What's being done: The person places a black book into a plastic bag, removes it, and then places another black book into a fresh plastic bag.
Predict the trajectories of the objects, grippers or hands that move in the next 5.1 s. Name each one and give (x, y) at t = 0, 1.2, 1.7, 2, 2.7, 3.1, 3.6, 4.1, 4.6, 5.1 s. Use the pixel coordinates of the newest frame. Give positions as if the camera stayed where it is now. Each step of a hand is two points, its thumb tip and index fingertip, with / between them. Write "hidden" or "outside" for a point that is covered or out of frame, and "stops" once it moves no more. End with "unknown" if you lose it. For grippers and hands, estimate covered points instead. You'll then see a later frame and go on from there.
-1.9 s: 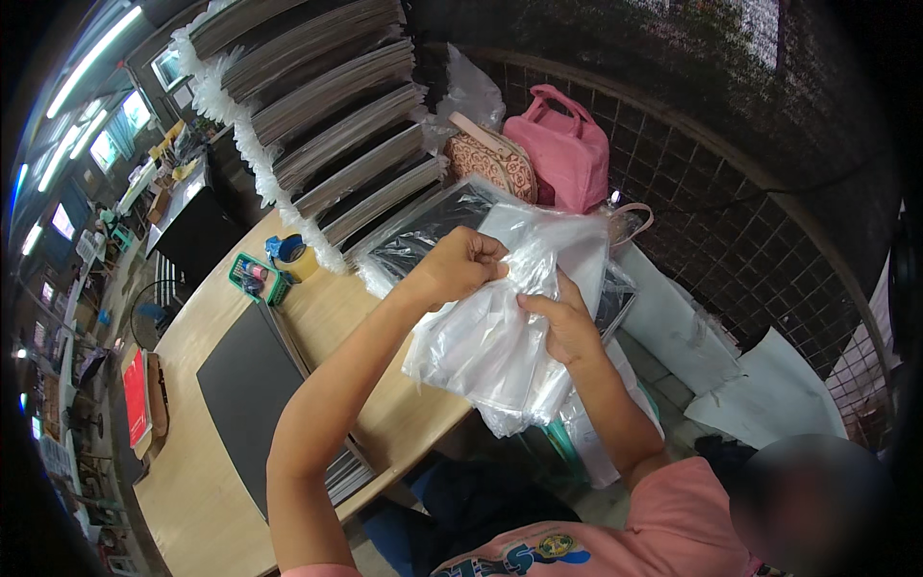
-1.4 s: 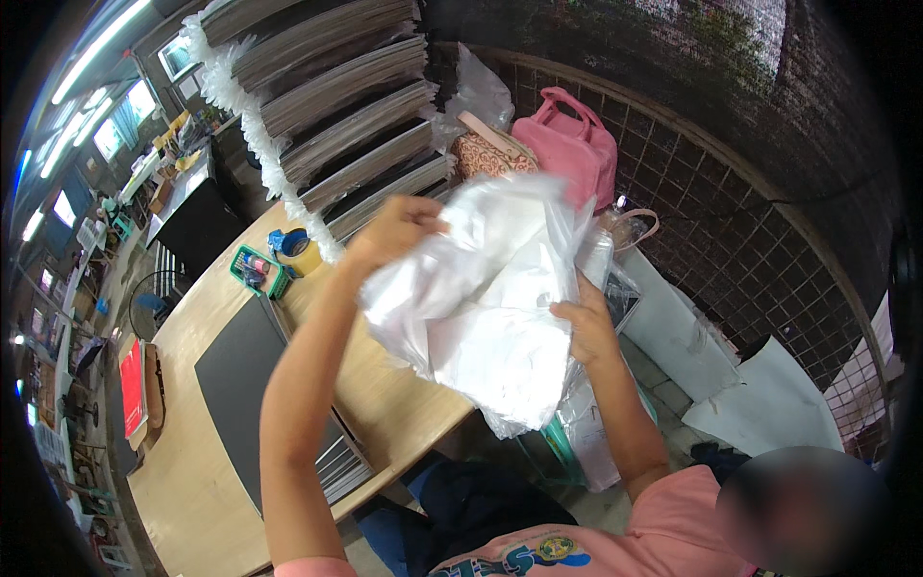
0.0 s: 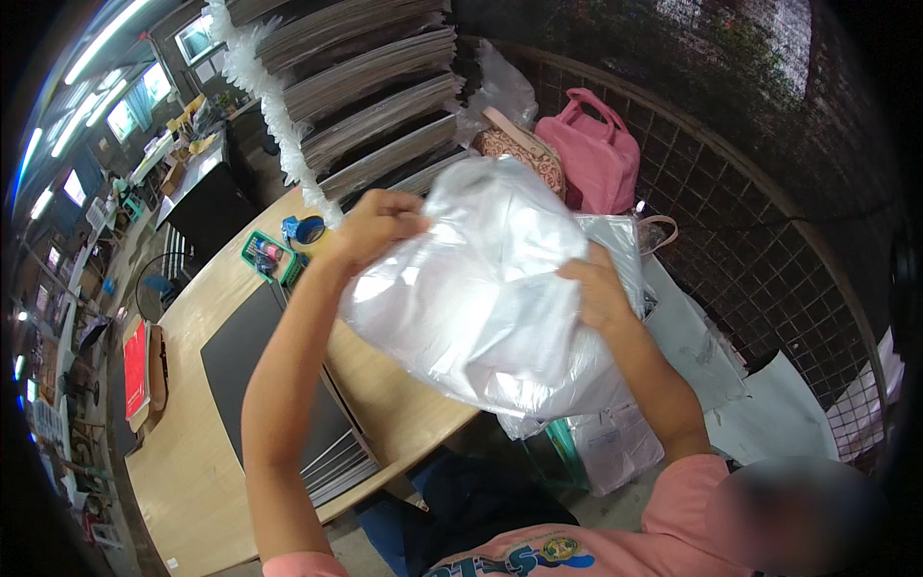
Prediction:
bundle of clear plastic bags: (483, 296) (479, 303) (485, 302) (483, 298) (501, 302) (500, 309) (498, 302) (279, 459) (294, 465) (304, 455)
left hand: (421, 231)/(419, 233) (412, 249)/(409, 252) (372, 268)/(369, 262) (380, 266)/(375, 260) (386, 277)/(381, 289) (381, 274)/(367, 269) (478, 197)/(438, 188) (208, 495)/(198, 473) outside (276, 410)/(285, 357)
right hand: (559, 272)/(545, 238) (527, 272)/(515, 234) (624, 316)/(631, 263) (510, 340)/(494, 308) (609, 353)/(626, 341) (597, 387)/(588, 374) (588, 478)/(493, 429) (358, 395)/(346, 379) (337, 440)/(321, 425) (350, 445)/(332, 422)

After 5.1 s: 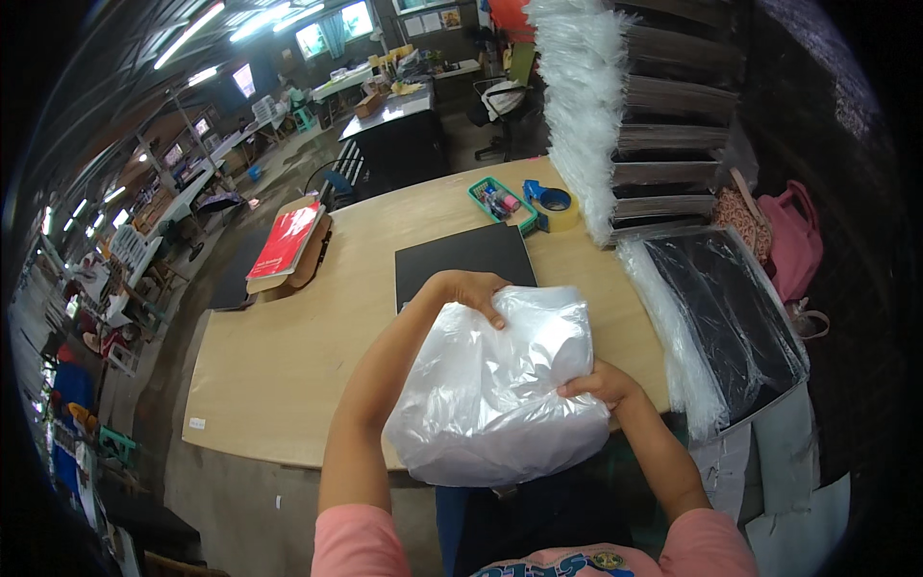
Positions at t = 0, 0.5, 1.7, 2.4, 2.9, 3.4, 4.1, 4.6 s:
bundle of clear plastic bags: (498, 387) (477, 442) (456, 527) (448, 538) (433, 525) (441, 495) (370, 387) (357, 395)
large stack of black books: (461, 260) (461, 260) (467, 321) (461, 326) (447, 341) (441, 330) (394, 300) (397, 311)
left hand: (501, 332)/(518, 293) (484, 465)/(492, 453) (549, 556)/(552, 551) (544, 560)/(549, 554) (528, 540)/(548, 520) (522, 517)/(549, 487) (428, 333)/(434, 312) (397, 389)/(366, 387)
right hand: (564, 393)/(548, 367) (622, 438)/(597, 407) (418, 426)/(414, 418) (425, 424)/(422, 415) (462, 461)/(445, 430) (467, 440)/(443, 426) (463, 416)/(433, 407) (466, 424)/(443, 416)

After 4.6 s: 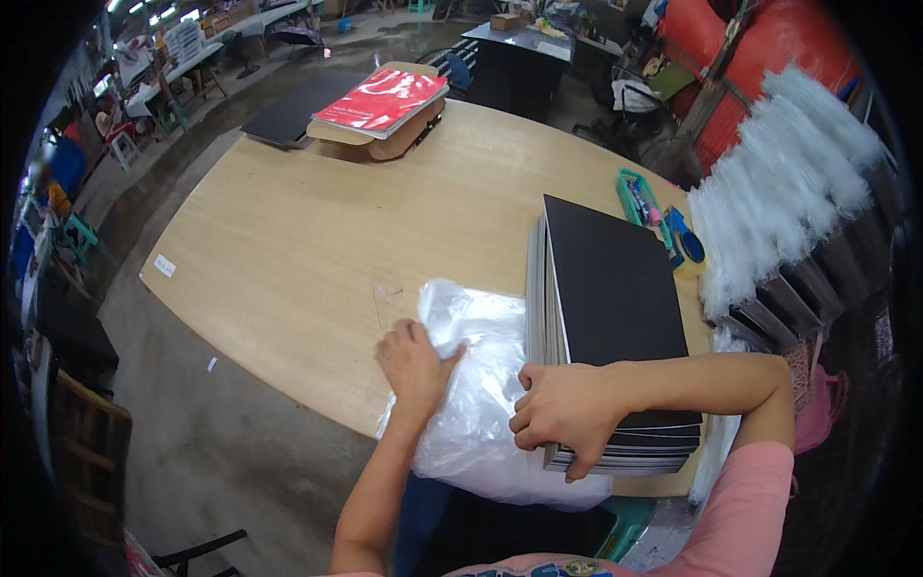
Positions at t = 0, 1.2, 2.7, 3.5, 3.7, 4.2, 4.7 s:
bundle of clear plastic bags: (483, 397) (470, 380) stops
large stack of black books: (613, 317) (628, 396) (720, 426) (720, 426) (720, 426) (590, 352) (633, 366)
small batch of black books: hidden (604, 325) (528, 409) (542, 488) (523, 513) (526, 532) (580, 485)
left hand: (459, 356)/(420, 334) (560, 363)/(527, 304) (470, 523)/(458, 477) (484, 534)/(473, 465) (466, 557)/(510, 507) (478, 524)/(501, 502) (519, 505)/(498, 451)
right hand: (579, 467)/(548, 443) (656, 399)/(674, 368) (579, 531)/(601, 487) (676, 517)/(675, 472) (644, 331)/(645, 307) (571, 249)/(598, 227) (667, 534)/(715, 475)

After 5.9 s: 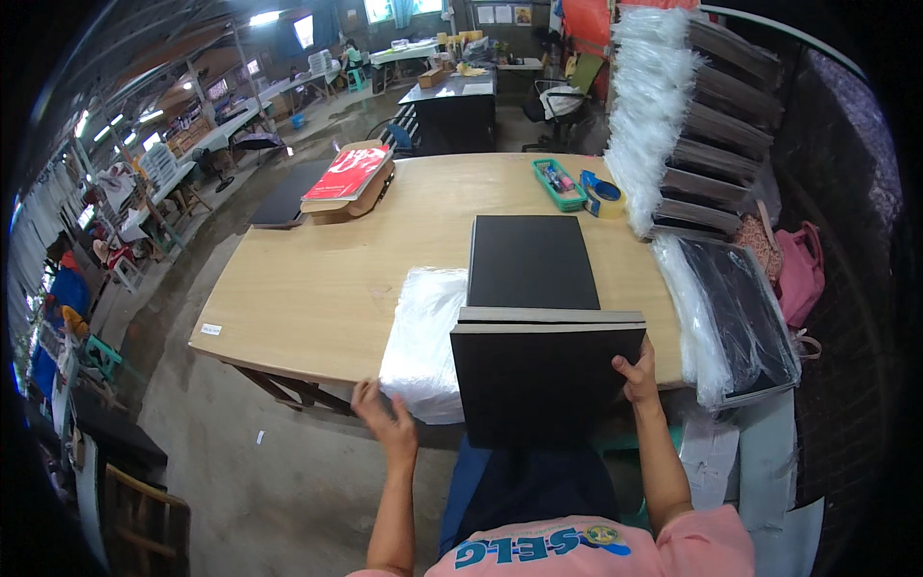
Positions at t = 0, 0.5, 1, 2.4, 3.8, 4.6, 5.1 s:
clear plastic bag: hidden hidden hidden (409, 335) (403, 336) (413, 329) (408, 271)
left hand: (403, 396)/(384, 377) (455, 361)/(444, 315) (415, 349)/(419, 326) (397, 290)/(396, 295) (404, 286)/(391, 266) (424, 308)/(433, 324) (275, 353)/(302, 345)
right hand: (608, 362)/(615, 317) (629, 386)/(632, 332) (614, 367)/(630, 333) (416, 271)/(417, 265) (417, 264)/(419, 257) (417, 282)/(417, 279) (481, 260)/(456, 285)

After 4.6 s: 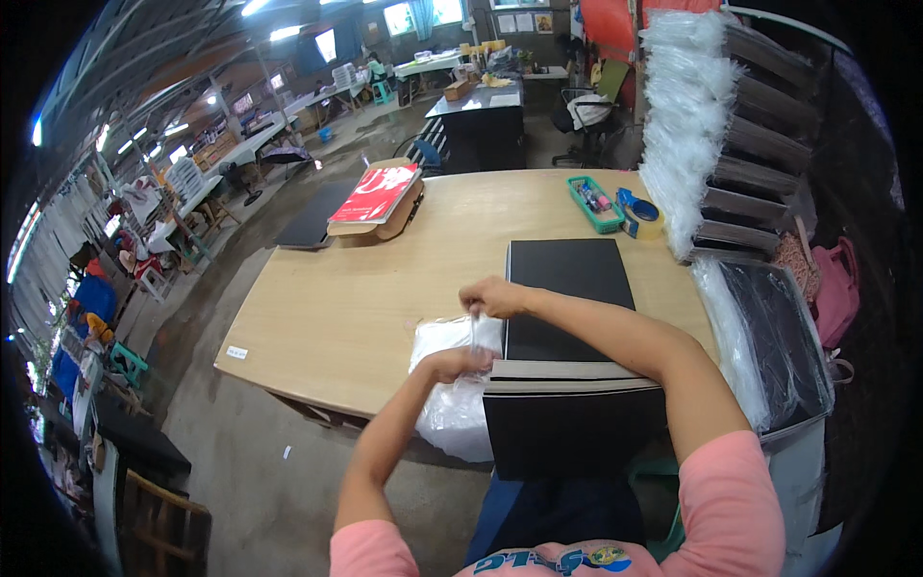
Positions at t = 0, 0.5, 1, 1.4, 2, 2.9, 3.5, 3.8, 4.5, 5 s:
bundle of clear plastic bags: (456, 401) (456, 401) (456, 401) (456, 401) (456, 401) (456, 401) (447, 420) (452, 398) (454, 365) (434, 386)
clear plastic bag: (464, 368) (464, 325) (557, 513) (600, 444) (585, 501) (579, 534) (567, 526) stops
thin black book with white back: hidden hidden (611, 444) (591, 460) (585, 497) (579, 535) (567, 526) stops
left hand: (475, 342)/(484, 358) (320, 386)/(348, 377) (403, 497)/(445, 518) (490, 420)/(498, 387) (489, 482)/(496, 486) (524, 476)/(509, 457) (453, 348)/(434, 340) (448, 359)/(418, 356) (460, 320)/(464, 323) (424, 419)/(418, 425)
right hand: (468, 315)/(468, 311) (546, 328)/(517, 350) (695, 523)/(650, 551) (691, 411)/(687, 396) (666, 483)/(658, 487) (613, 471)/(622, 448) (594, 379)/(580, 365) (471, 311)/(481, 296) (466, 310)/(470, 300) (513, 368)/(501, 369)

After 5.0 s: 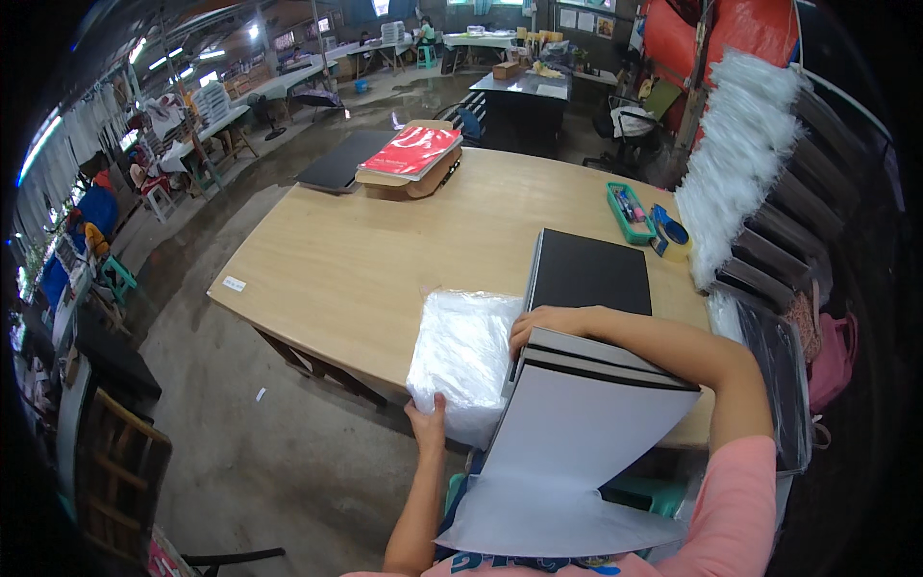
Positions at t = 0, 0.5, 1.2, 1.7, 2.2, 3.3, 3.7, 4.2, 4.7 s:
bundle of clear plastic bags: (464, 358) (448, 374) (463, 380) stops
clear plastic bag: hidden hidden (469, 360) (469, 356) (479, 360) (597, 462) (597, 466) (573, 495) (540, 543)
thin black book with white back: (577, 426) (577, 426) (577, 426) (577, 426) (577, 426) (577, 426) (579, 465) (565, 484) (544, 534)
left hand: (424, 389)/(413, 394) (416, 404)/(396, 407) (468, 293)/(457, 291) (479, 290)/(471, 269) (506, 312)/(511, 323) (500, 439)/(503, 419) (509, 452)/(519, 450) (483, 464)/(486, 474) (486, 490)/(484, 485)
right hand: (529, 355)/(516, 354) (521, 361)/(501, 355) (489, 299)/(488, 287) (496, 280)/(498, 275) (497, 286)/(498, 282) (687, 484)/(685, 473) (699, 452)/(699, 454) (657, 511)/(648, 516) (628, 548)/(623, 538)

